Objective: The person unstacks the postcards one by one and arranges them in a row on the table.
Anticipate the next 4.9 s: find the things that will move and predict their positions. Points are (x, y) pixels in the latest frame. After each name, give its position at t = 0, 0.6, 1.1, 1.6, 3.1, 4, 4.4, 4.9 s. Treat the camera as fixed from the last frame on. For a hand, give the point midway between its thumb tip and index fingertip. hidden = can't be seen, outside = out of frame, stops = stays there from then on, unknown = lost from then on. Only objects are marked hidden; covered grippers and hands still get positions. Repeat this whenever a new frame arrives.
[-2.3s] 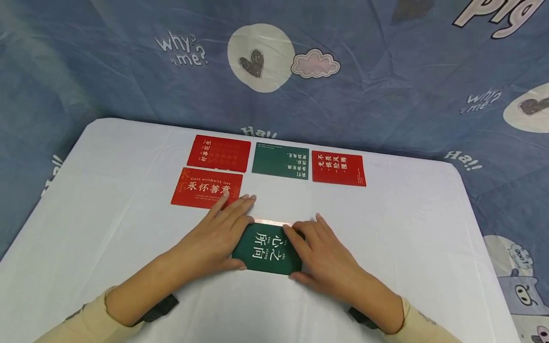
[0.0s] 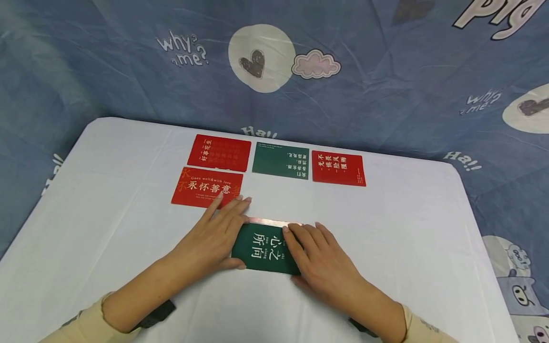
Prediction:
green postcard with large white characters 心之所向: (267, 248) (266, 246) (275, 221) (277, 200) stops
left hand: (240, 240) (239, 243) (247, 219) (253, 198) (252, 197) (248, 218) (248, 232) (239, 248)
right hand: (280, 255) (281, 250) (290, 227) (292, 206) (289, 204) (288, 240) (285, 253) (285, 255)

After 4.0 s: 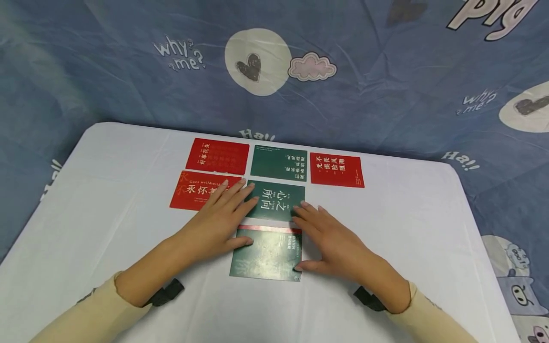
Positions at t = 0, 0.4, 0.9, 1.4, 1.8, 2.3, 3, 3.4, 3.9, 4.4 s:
left hand: (247, 220) (246, 235) (238, 251) (237, 251) stops
right hand: (286, 242) (283, 256) (284, 258) (284, 258) (282, 256) (281, 259) stops

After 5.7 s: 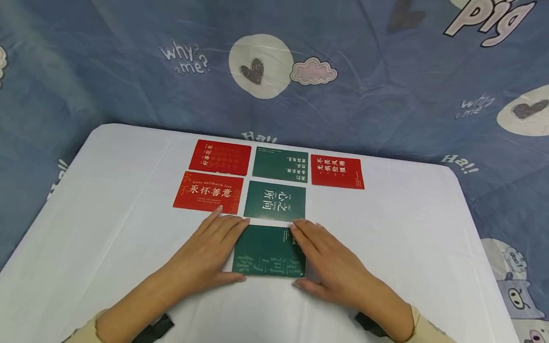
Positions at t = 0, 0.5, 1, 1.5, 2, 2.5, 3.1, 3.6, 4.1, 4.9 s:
green postcard with faint outlined characters: (269, 251) (273, 249) (279, 247) (282, 245) (286, 242) (293, 239) (299, 237) (303, 233) (307, 231) (318, 225)
left hand: (239, 250) (244, 248) (248, 246) (252, 244) (257, 242) (263, 239) (270, 235) (275, 232) (276, 231) (286, 223)
right hand: (284, 256) (289, 253) (294, 250) (298, 248) (302, 246) (307, 243) (314, 239) (318, 237) (322, 235) (333, 229)

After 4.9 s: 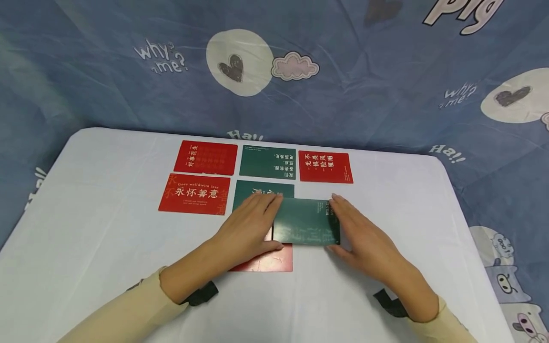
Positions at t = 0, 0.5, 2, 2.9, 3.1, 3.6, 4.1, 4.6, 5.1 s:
green postcard with faint outlined characters: (306, 222) (312, 217) (331, 204) stops
left hand: (273, 221) (281, 215) (301, 203) (300, 203) (299, 203) (290, 198) (264, 205) (231, 245) (220, 249)
right hand: (321, 225) (327, 220) (339, 205) unknown

